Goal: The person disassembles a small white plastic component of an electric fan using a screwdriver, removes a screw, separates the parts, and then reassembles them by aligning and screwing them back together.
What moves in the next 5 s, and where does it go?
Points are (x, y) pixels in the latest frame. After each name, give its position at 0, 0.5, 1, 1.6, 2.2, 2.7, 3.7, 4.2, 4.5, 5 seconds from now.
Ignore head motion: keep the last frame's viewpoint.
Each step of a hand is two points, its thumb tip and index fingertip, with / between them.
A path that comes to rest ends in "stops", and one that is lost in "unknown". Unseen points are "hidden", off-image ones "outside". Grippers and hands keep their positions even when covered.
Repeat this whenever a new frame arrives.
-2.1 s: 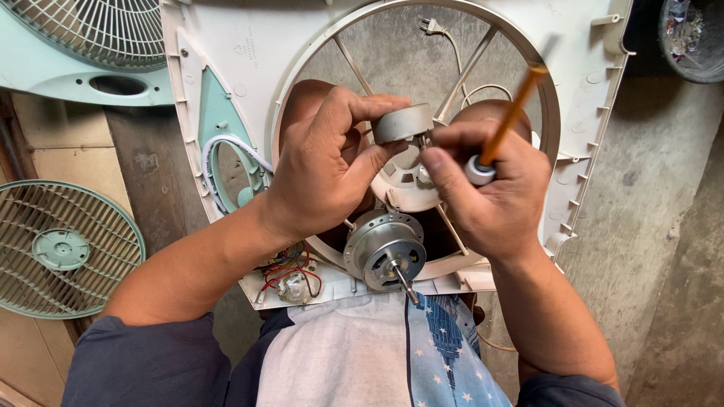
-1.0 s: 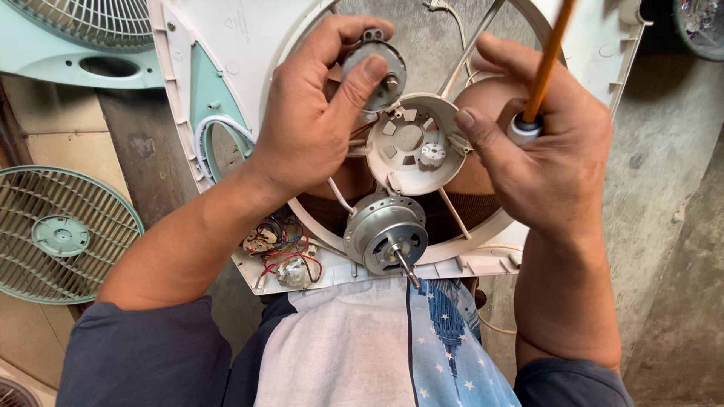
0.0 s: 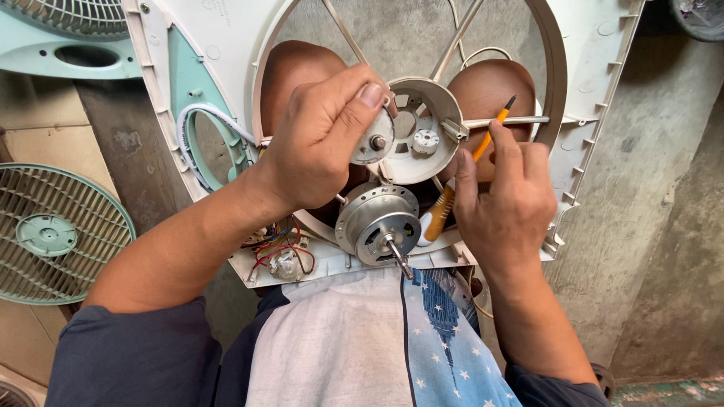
small round gray metal motor: (371, 136) (356, 114) (354, 134) (364, 138) (404, 134) (371, 160) (381, 180) (391, 160) (398, 146) (374, 154)
orange and white screwdriver: (457, 181) (459, 197) stops
small white plastic coupler: (425, 141) (443, 171) (465, 208) (465, 116) (420, 129) (426, 144) (419, 142) (444, 135) (442, 114) (455, 146)
left hand: (373, 90)/(383, 120) (352, 76)/(368, 99) (349, 98)/(375, 113) (389, 116)/(385, 111) (402, 138)/(397, 127) (394, 111)/(389, 132) (405, 132)/(393, 140) (397, 142)/(394, 126) (422, 130)/(424, 82) (400, 96)/(404, 112)
right hand: (465, 152)/(495, 123) (421, 163)/(424, 144) (505, 217)/(479, 183) (491, 130)/(472, 87) (415, 153)/(428, 115) (431, 162)/(444, 134) (408, 156)/(413, 134) (459, 144)/(448, 106) (466, 125)/(450, 76) (472, 155)/(460, 113)

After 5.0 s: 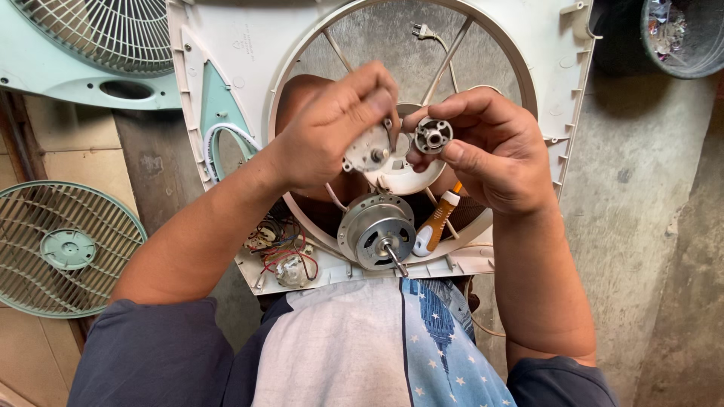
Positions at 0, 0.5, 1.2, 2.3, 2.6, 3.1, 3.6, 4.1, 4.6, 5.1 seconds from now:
small round gray metal motor: (369, 148) (362, 135) (365, 124) (369, 130) (365, 127) stops
small white plastic coupler: (432, 135) (440, 128) (435, 109) (394, 118) (386, 115) (383, 116) (393, 119) (376, 104) (372, 105) (388, 88)
left hand: (388, 97)/(394, 114) (347, 81)/(379, 101) (341, 57)/(380, 83) (346, 43)/(396, 97) (345, 43)/(386, 103) (344, 43)/(398, 92) (333, 38)/(398, 72) (342, 40)/(397, 87) (344, 43)/(401, 90) (340, 39)/(395, 96)
right hand: (450, 147)/(438, 111) (456, 118)/(436, 115) (453, 111)/(433, 64) (412, 128)/(389, 100) (404, 125)/(379, 93) (401, 128)/(381, 102) (416, 147)/(404, 85) (404, 113)/(385, 71) (388, 110)/(378, 93) (406, 95)/(402, 72)

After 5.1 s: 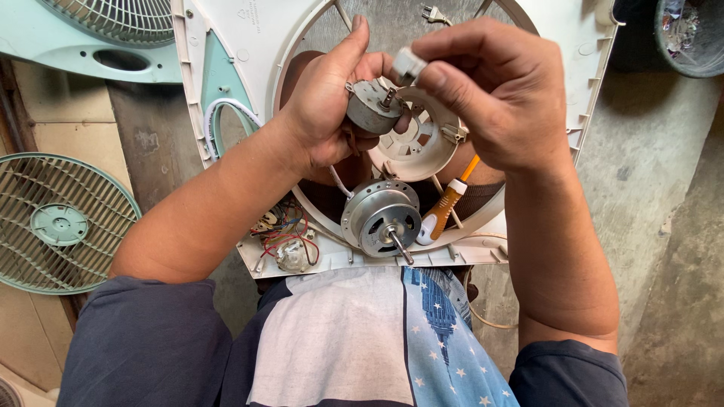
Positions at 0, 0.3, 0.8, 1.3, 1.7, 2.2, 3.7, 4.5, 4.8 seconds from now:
small round gray metal motor: (372, 109) (374, 106) (375, 106) (375, 107) (378, 107) (366, 92) (354, 84) (366, 86) (367, 85)
small white plastic coupler: (408, 64) (405, 72) (397, 84) (396, 87) (395, 90) (384, 64) (369, 51) (376, 52) (378, 52)
left hand: (355, 12)/(408, 77) (350, 14)/(407, 72) (350, 17)/(403, 76) (350, 19)/(402, 78) (345, 22)/(387, 75) (314, 8)/(385, 53) (347, 11)/(375, 57) (360, 21)/(374, 39) (363, 20)/(374, 44)
right hand: (427, 72)/(423, 47) (422, 78)/(418, 68) (417, 89)/(413, 81) (415, 97)/(411, 85) (411, 102)/(409, 87) (441, 64)/(441, 49) (407, 84)/(409, 89) (387, 72)/(394, 81) (393, 61)/(398, 73)

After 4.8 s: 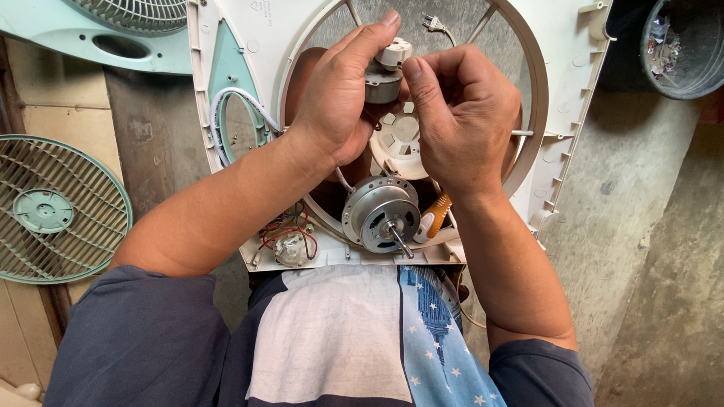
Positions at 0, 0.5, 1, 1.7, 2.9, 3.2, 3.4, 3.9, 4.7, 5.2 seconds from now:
small round gray metal motor: (381, 84) (384, 85) (387, 86) (364, 80) (369, 86) (372, 88) (373, 87) (373, 86) (374, 86) (381, 89)
orange and white screwdriver: (448, 196) (448, 196) (448, 196) (448, 196) (490, 171) (486, 169) (486, 168) (483, 168) (480, 169) (490, 176)
small white plastic coupler: (395, 52) (397, 52) (399, 55) (375, 50) (382, 53) (386, 55) (388, 54) (387, 55) (388, 54) (396, 64)
small metal screw: (400, 67) (403, 63) (394, 62) (383, 61) (391, 70) (395, 72) (396, 72) (395, 69) (396, 69) (402, 78)
left hand: (383, 20)/(391, 45) (385, 24)/(396, 49) (389, 27)/(397, 48) (366, 21)/(377, 51) (373, 27)/(373, 55) (377, 30)/(379, 58) (380, 30)/(379, 58) (378, 29)/(386, 53) (381, 28)/(388, 61) (396, 40)/(385, 64)
right hand: (410, 62)/(414, 74) (412, 60)/(414, 81) (415, 60)/(423, 83) (445, 200)/(467, 180) (484, 187)/(502, 144) (481, 185)/(497, 145) (481, 184)/(497, 144) (476, 183)/(493, 144) (474, 187)/(492, 145) (484, 200)/(501, 158)

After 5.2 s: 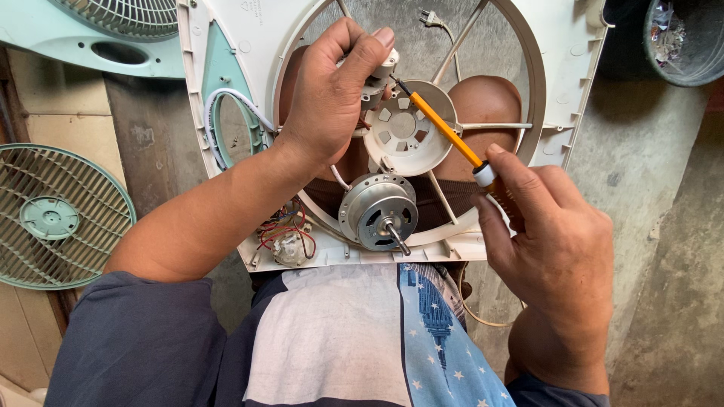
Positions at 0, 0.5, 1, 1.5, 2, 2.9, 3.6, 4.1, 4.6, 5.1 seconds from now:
small round gray metal motor: (372, 88) (367, 85) (368, 82) (363, 83) (360, 79) (358, 77) (364, 78) (365, 80) (366, 83) (374, 86)
orange and white screwdriver: (484, 174) (487, 165) (500, 147) (496, 147) (485, 148) (479, 146) (487, 141) (498, 140) (498, 143) (504, 137)
small white plastic coupler: (386, 62) (378, 54) (380, 54) (376, 55) (371, 52) (368, 51) (373, 52) (375, 53) (378, 57) (388, 60)
small metal screw: (393, 77) (385, 71) (390, 69) (384, 68) (379, 63) (377, 61) (383, 62) (386, 63) (387, 67) (396, 71)
left hand: (384, 38)/(375, 63) (373, 33)/(370, 56) (379, 22)/(368, 48) (378, 34)/(371, 49) (373, 29)/(371, 44) (370, 30)/(371, 38) (378, 27)/(377, 37) (382, 28)/(381, 38) (382, 34)/(385, 41) (392, 30)/(403, 43)
right hand: (481, 198)/(496, 156) (491, 188)/(528, 169) (509, 169)/(534, 147) (507, 175)/(534, 155) (492, 173)/(535, 160) (502, 176)/(536, 152) (524, 188)/(578, 151) (507, 189)/(611, 147) (522, 182)/(602, 167) (558, 169)/(623, 137)

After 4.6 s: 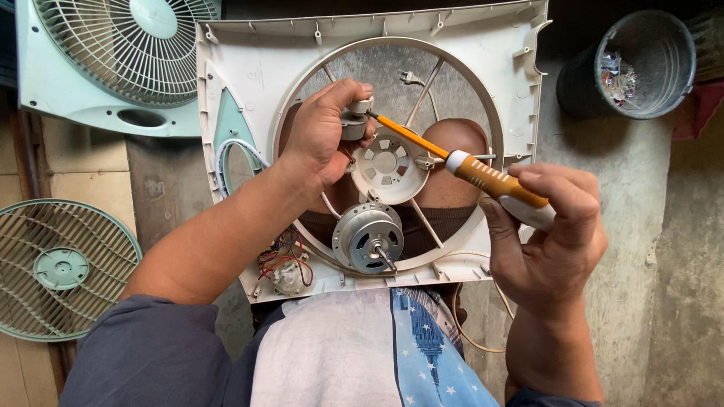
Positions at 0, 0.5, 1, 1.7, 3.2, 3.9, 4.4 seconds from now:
small round gray metal motor: (353, 125) (360, 127) (362, 127) (362, 129) (371, 135) (393, 143) (389, 142)
orange and white screwdriver: (456, 162) (466, 159) (474, 163) (475, 162) (515, 169) (467, 126) (463, 125)
small white plastic coupler: (361, 105) (369, 106) (378, 106) (378, 107) (391, 124) (419, 133) (415, 132)
left hand: (362, 87)/(366, 92) (369, 84)/(381, 93) (352, 92)/(388, 93) (356, 97)/(382, 95) (373, 158)/(385, 96) (390, 164)/(385, 103) (391, 165)/(385, 108)
right hand: (481, 192)/(537, 173) (513, 182)/(557, 151) (497, 189)/(515, 170) (518, 176)/(510, 165) (472, 190)/(489, 186) (428, 149)/(423, 119) (419, 151)/(422, 123)

